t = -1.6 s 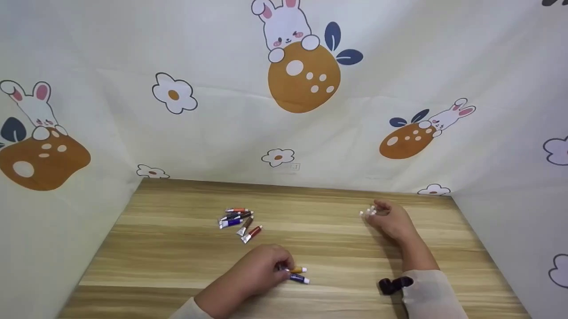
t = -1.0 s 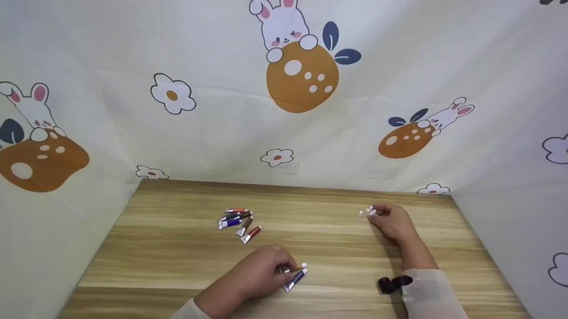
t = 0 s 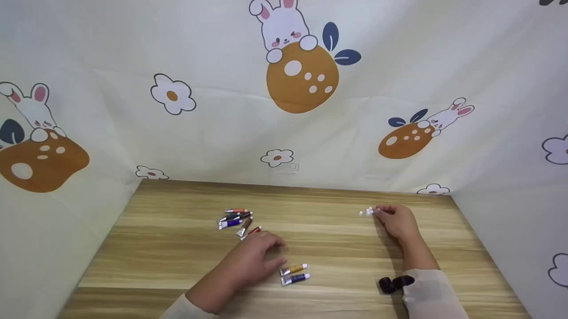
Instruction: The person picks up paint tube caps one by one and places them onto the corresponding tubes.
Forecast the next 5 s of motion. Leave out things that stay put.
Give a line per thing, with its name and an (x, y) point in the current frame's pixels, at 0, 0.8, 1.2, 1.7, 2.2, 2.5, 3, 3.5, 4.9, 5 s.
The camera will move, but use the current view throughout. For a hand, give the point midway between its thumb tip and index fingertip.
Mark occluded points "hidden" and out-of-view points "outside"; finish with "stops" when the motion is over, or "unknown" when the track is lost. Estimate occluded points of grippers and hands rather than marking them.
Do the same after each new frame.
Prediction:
dark green paint tube: (231, 218) (231, 218) (231, 218) (231, 223) (229, 222) (229, 220) (236, 213) (250, 210) (287, 239) (290, 241)
small white cap: (376, 209) (379, 203) (373, 196) (368, 193) (363, 195) (360, 198) (358, 204) (357, 210) (341, 237) (340, 238)
left hand: (281, 256) (236, 223) (232, 225) (229, 231) (227, 229) (227, 226) (236, 216) (249, 215) (286, 246) (287, 248)
right hand: (372, 212) (373, 205) (368, 198) (363, 196) (357, 198) (354, 201) (354, 207) (354, 214) (338, 242) (335, 243)

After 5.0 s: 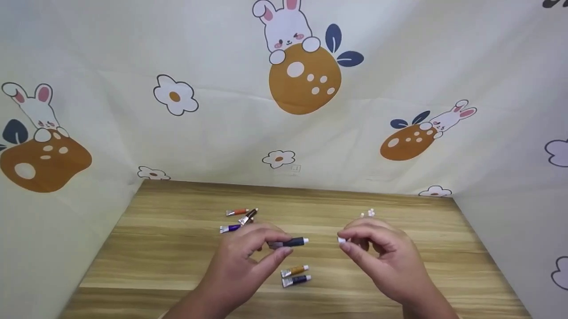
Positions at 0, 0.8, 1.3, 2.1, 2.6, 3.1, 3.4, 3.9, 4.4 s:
dark green paint tube: (292, 242) (302, 255) (305, 258) (305, 255) (306, 257) (306, 256) (305, 254) (307, 258) (308, 260)
small white cap: (342, 240) (323, 254) (321, 257) (319, 254) (320, 256) (320, 256) (317, 253) (321, 257) (321, 259)
left hand: (289, 249) (298, 262) (300, 267) (299, 264) (299, 265) (299, 265) (296, 262) (299, 266) (300, 267)
right hand: (337, 244) (319, 257) (316, 261) (322, 252) (316, 260) (317, 257) (317, 263) stops

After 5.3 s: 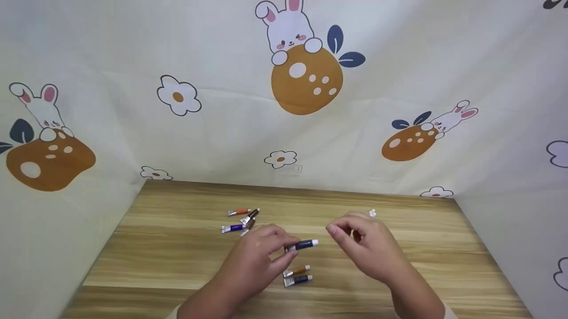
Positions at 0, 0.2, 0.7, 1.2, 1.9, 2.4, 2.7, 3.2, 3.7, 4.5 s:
dark green paint tube: (303, 245) (297, 248) (291, 259) (291, 267) stops
small white cap: (315, 242) (310, 247) (301, 258) (301, 266) (305, 266) stops
small white cap: hidden hidden hidden hidden (374, 215) (373, 216) (375, 214) (381, 205) (381, 200) (371, 193)
left hand: (296, 252) (292, 255) (285, 265) (283, 274) (285, 273) (285, 272) (285, 267) (271, 245) (256, 235) (251, 238)
right hand: (325, 233) (339, 214) (356, 198) (369, 205) (367, 216) (368, 220) (370, 219) (376, 208) (376, 202) (366, 196)

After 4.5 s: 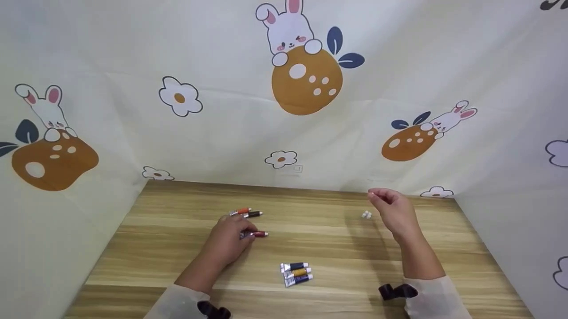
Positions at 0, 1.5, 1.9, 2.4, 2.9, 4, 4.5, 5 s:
red paint tube: (257, 234) (281, 220) (291, 227) (301, 234) (304, 239) (308, 243) (309, 247) (306, 243)
small white cap: (371, 192) (353, 208) (348, 220) (340, 230) (327, 240) (320, 244) (322, 247) (319, 243)
left hand: (252, 237) (277, 224) (286, 232) (294, 240) (298, 245) stops
right hand: (366, 195) (348, 212) (343, 223) (334, 234) (322, 245) (317, 249) (323, 246) (317, 248)

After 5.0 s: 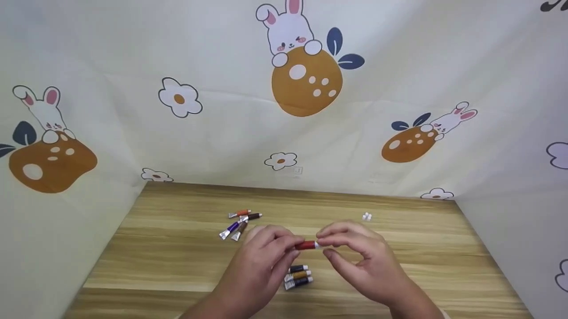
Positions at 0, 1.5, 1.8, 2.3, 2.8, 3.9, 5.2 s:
red paint tube: (306, 245) (306, 244) (308, 247) (306, 246) (305, 241) (295, 261) (296, 263)
small white cap: (319, 245) (319, 245) (321, 246) (320, 246) (318, 240) (305, 260) (305, 262)
left hand: (299, 249) (300, 250) (302, 252) (300, 253) (297, 248) (289, 267) (286, 270)
right hand: (317, 250) (314, 253) (315, 249) (313, 250) (314, 243) (351, 199) (362, 218)

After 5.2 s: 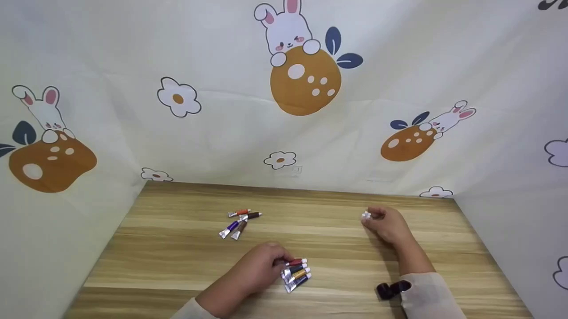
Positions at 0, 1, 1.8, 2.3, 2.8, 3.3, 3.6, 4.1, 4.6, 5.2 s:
purple paint tube: (230, 229) (230, 229) (234, 226) (232, 227) (232, 226) (234, 221) (234, 220) (235, 219) (238, 216) (241, 213)
small white cap: (368, 215) (367, 216) (376, 210) (380, 204) (380, 204) (379, 200) (379, 199) (378, 195) (376, 192) (373, 189)
left hand: (286, 269) (280, 258) (243, 225) (233, 232) (230, 232) (233, 228) (234, 226) (236, 226) (238, 223) (242, 216)
right hand: (362, 217) (363, 221) (373, 214) (376, 208) (376, 206) (375, 202) (375, 201) (373, 198) (371, 195) (368, 193)

